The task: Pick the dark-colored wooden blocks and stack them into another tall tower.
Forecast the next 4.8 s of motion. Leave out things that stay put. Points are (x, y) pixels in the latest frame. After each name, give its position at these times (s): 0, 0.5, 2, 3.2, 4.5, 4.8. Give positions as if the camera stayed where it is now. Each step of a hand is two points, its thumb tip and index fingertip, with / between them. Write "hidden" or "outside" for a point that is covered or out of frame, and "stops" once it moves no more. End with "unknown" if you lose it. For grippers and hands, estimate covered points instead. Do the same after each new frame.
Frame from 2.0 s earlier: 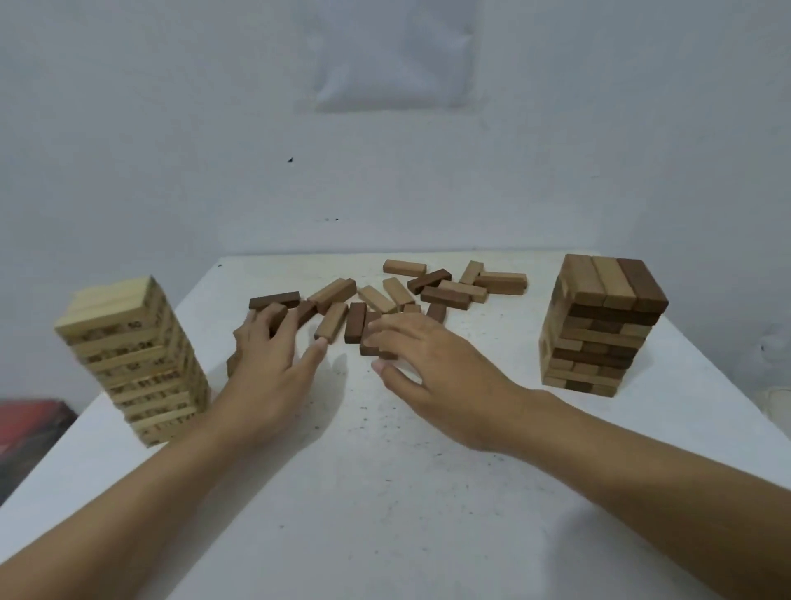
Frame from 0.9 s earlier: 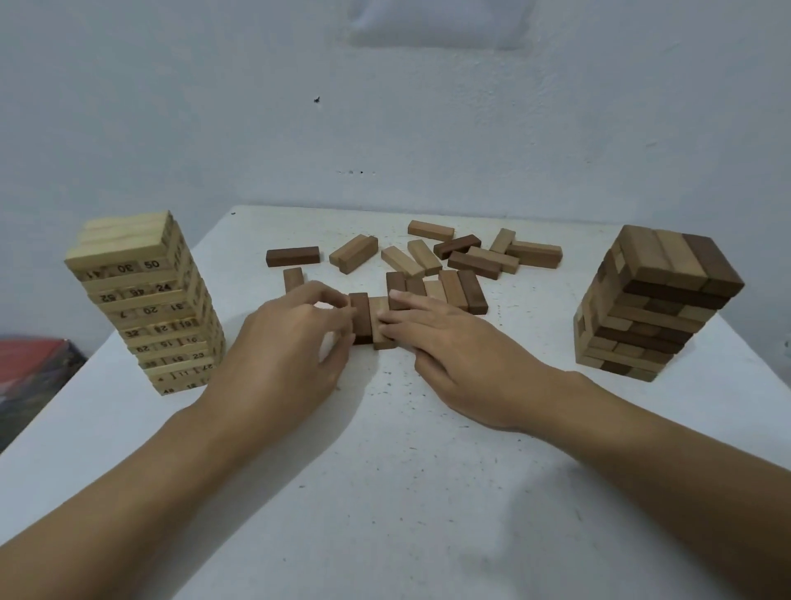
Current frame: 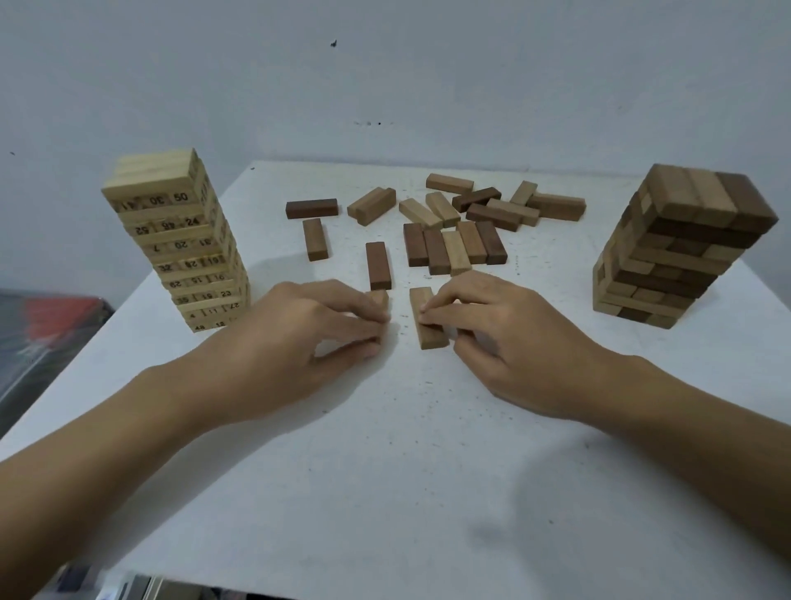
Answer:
light tan wooden block: (428, 318) (457, 322) (439, 344) (438, 341) (617, 199) (738, 163)
medium tan wooden block: (378, 308) (433, 323) (435, 324) (439, 319) (626, 167) (751, 137)
dark brown wooden block: (378, 265) (378, 265) (434, 301) (434, 300) (656, 125) (783, 103)
left hand: (376, 343)/(388, 329) (441, 348)/(424, 327) (438, 368)/(435, 321) (428, 354)/(436, 318) (597, 212)/(613, 148) (721, 175)/(749, 124)
right hand: (457, 325)/(424, 318) (486, 329)/(446, 310) (448, 346)/(445, 290) (467, 342)/(443, 292) (651, 221)/(653, 151) (772, 189)/(767, 135)

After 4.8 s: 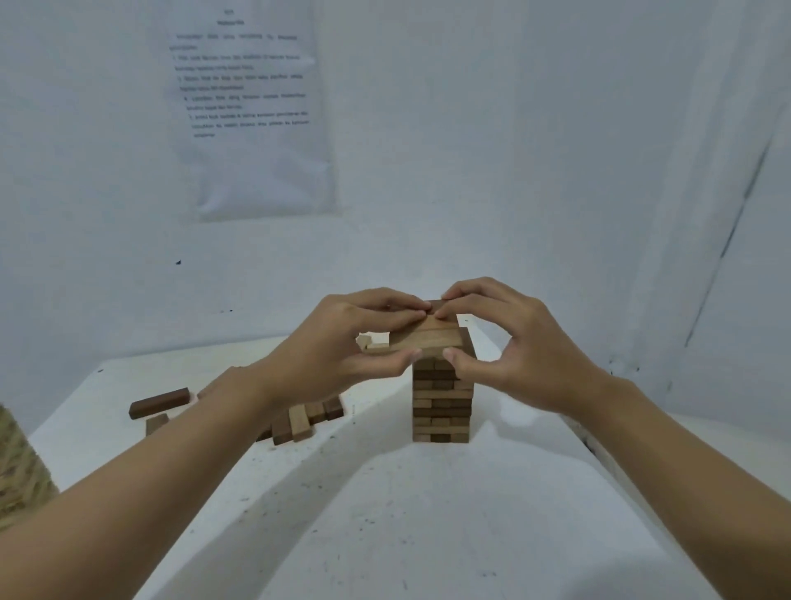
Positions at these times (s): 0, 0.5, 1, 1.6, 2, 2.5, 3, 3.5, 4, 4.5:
light tan wooden block: (426, 339) (446, 344) stops
medium tan wooden block: (429, 323) (447, 333) stops
dark brown wooden block: (433, 306) (450, 320) (445, 322) stops
dark brown wooden block: (263, 417) (263, 417) (263, 417) (263, 417) (263, 417) (263, 417) (263, 417) (263, 414) (263, 411) (260, 455)
reddish brown wooden block: (281, 430) (281, 430) (281, 430) (281, 430) (281, 430) (281, 430) (281, 430) (281, 425) (282, 419) (287, 457)
left hand: (419, 348)/(429, 313) (442, 352)/(447, 327) (444, 347)/(415, 305) (431, 357)/(438, 330) (429, 358)/(436, 333) (430, 358)/(438, 336) (433, 356)/(405, 314) (324, 376)/(337, 372) (268, 447)/(279, 409) (262, 479)/(284, 457)
right hand: (448, 352)/(437, 320) (466, 355)/(452, 325) (471, 351)/(475, 312) (470, 355)/(466, 322) (469, 356)/(463, 324) (468, 356)/(462, 325) (472, 354)/(484, 310) (402, 368)/(392, 362) (312, 432)/(290, 404) (323, 449)/(297, 439)

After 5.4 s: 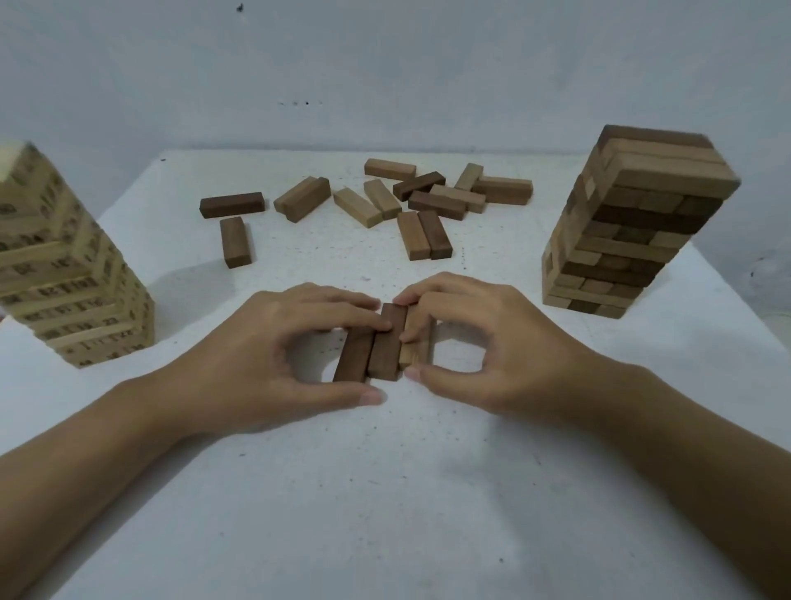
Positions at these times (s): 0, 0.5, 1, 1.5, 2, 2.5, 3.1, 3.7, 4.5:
dark brown wooden block: (356, 350) (360, 351) (366, 351) (364, 349) (481, 160) (693, 78) (657, 122) (653, 130) (626, 139)
reddish brown wooden block: (387, 341) (388, 352) (394, 351) (393, 350) (535, 162) (743, 83) (699, 127) (693, 136) (673, 142)
light tan wooden block: (415, 338) (418, 346) (422, 349) (423, 349) (584, 169) (783, 92) (732, 134) (726, 141) (712, 146)
left hand: (381, 400)/(395, 318) (382, 412)/(383, 305) (392, 405)/(391, 318) (394, 407)/(391, 323) (513, 261)/(514, 107) (743, 152)/(717, 48) (705, 166)/(684, 95) (693, 179)/(612, 104) (630, 175)/(656, 145)
right hand: (409, 369)/(408, 347) (404, 397)/(391, 300) (397, 397)/(392, 304) (399, 402)/(388, 307) (536, 252)/(548, 88) (729, 156)/(729, 28) (723, 166)/(676, 88) (751, 161)/(744, 104) (718, 172)/(694, 124)

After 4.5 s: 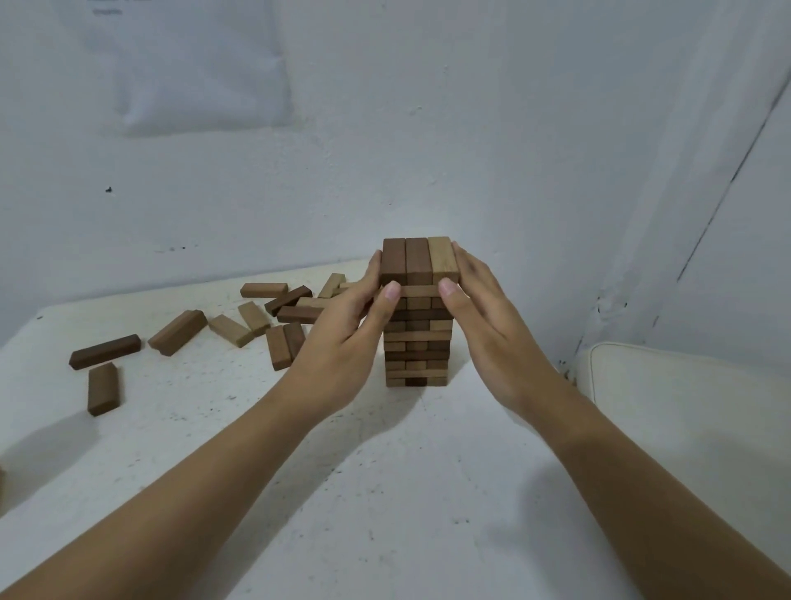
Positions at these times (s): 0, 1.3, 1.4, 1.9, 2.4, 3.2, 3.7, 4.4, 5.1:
medium brown wooden block: (104, 388) (104, 388) (104, 388) (136, 394) (149, 407) (146, 408) (134, 422) (176, 426) (186, 437)
medium tan wooden block: (183, 334) (183, 334) (183, 334) (176, 337) (201, 365) (173, 398) (158, 410) (184, 400) (212, 421)
dark brown wooden block: (105, 351) (105, 351) (105, 351) (105, 351) (105, 351) (105, 351) (125, 365) (194, 389) (226, 418)
left hand: (394, 288)/(415, 262) (183, 419)/(175, 369) (163, 426)/(155, 376) (126, 416)/(153, 402) (132, 419)/(156, 398) (154, 432)/(165, 404) (134, 429)/(156, 417) (160, 431)/(170, 415) (188, 462)/(205, 400)
right hand: (444, 279)/(433, 246) (239, 400)/(229, 367) (216, 405)/(211, 364) (181, 350)/(154, 347) (201, 359)/(185, 366) (171, 334)/(129, 336) (183, 359)/(147, 367) (226, 392)/(214, 405) (251, 413)/(223, 418)

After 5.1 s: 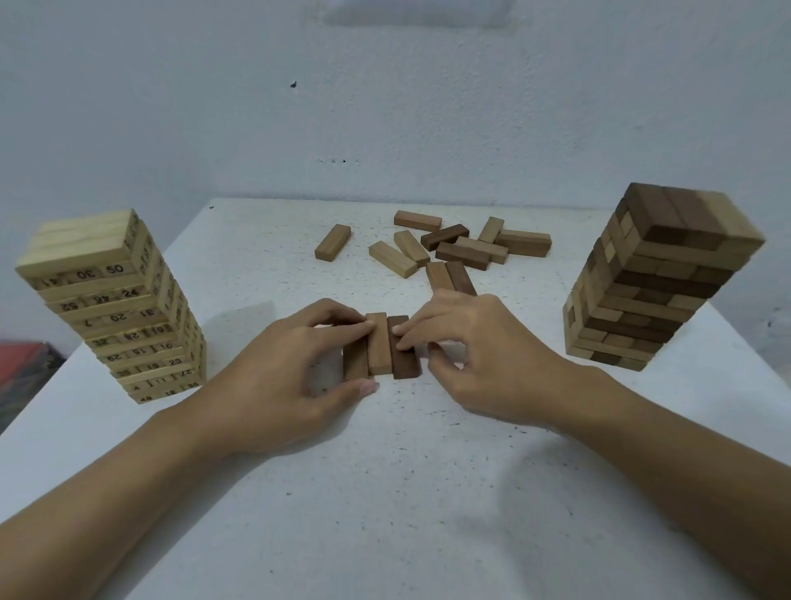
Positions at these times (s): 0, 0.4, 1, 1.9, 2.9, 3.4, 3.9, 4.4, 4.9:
medium brown wooden block: (356, 354) (375, 363) (391, 357) (397, 345) (403, 350) (517, 196) (723, 133) (717, 174) (718, 175)
medium tan wooden block: (379, 344) (401, 369) (401, 371) (404, 363) (408, 369) (508, 232) (720, 158) (718, 190) (725, 190)
dark brown wooden block: (403, 346) (426, 376) (415, 384) (403, 385) (406, 394) (499, 265) (714, 183) (714, 208) (723, 209)
left hand: (377, 381)/(383, 322) (391, 402)/(401, 352) (406, 419)/(413, 346) (400, 402)/(405, 357) (402, 418)/(408, 355) (490, 300)/(500, 208) (689, 209)/(715, 140) (705, 225)/(730, 174) (723, 225)/(722, 166)
right hand: (428, 348)/(401, 345) (446, 374)/(416, 366) (416, 396)/(421, 334) (438, 384)/(420, 327) (426, 406)/(418, 352) (536, 291)/(528, 216) (737, 211)/(746, 156) (733, 227)/(730, 179) (783, 207)/(766, 161)

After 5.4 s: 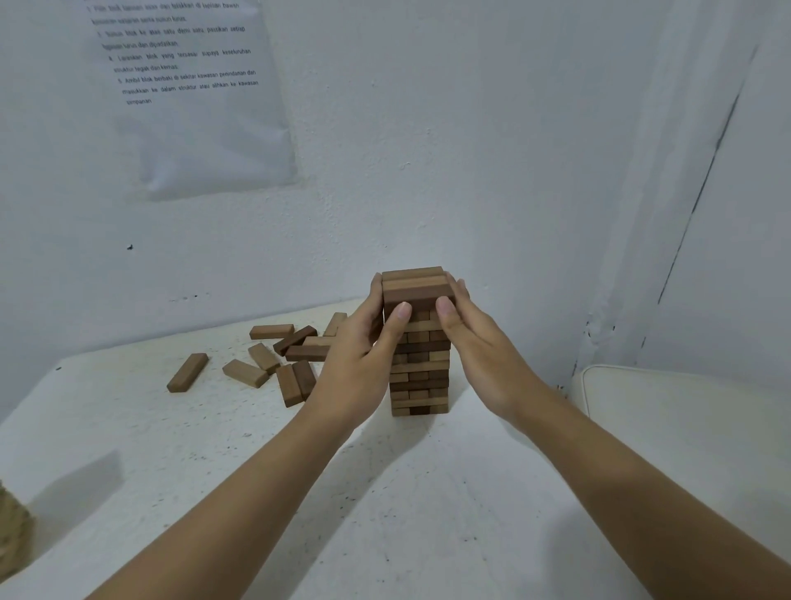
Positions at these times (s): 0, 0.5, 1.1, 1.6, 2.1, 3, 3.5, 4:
light tan wooden block: (245, 372) (245, 372) (245, 372) (245, 372) (251, 377) (251, 452) (255, 469) (254, 480)
orange-brown wooden block: (289, 385) (289, 385) (289, 385) (289, 385) (289, 384) (274, 447) (278, 454) (278, 472)
dark brown wooden block: (305, 379) (305, 379) (305, 379) (305, 379) (302, 373) (290, 460) (301, 461) (301, 474)
left hand: (405, 307)/(420, 282) (403, 306)/(407, 280) (381, 323)/(373, 292) (280, 403)/(286, 397) (260, 395)/(268, 394) (253, 482)/(257, 456) (258, 506)/(253, 470) (260, 524)/(261, 441)
right hand: (438, 296)/(439, 266) (433, 297)/(430, 267) (448, 315)/(460, 272) (383, 413)/(371, 408) (297, 414)/(291, 373) (304, 456)/(266, 459) (305, 471)/(272, 467) (303, 489)/(260, 463)

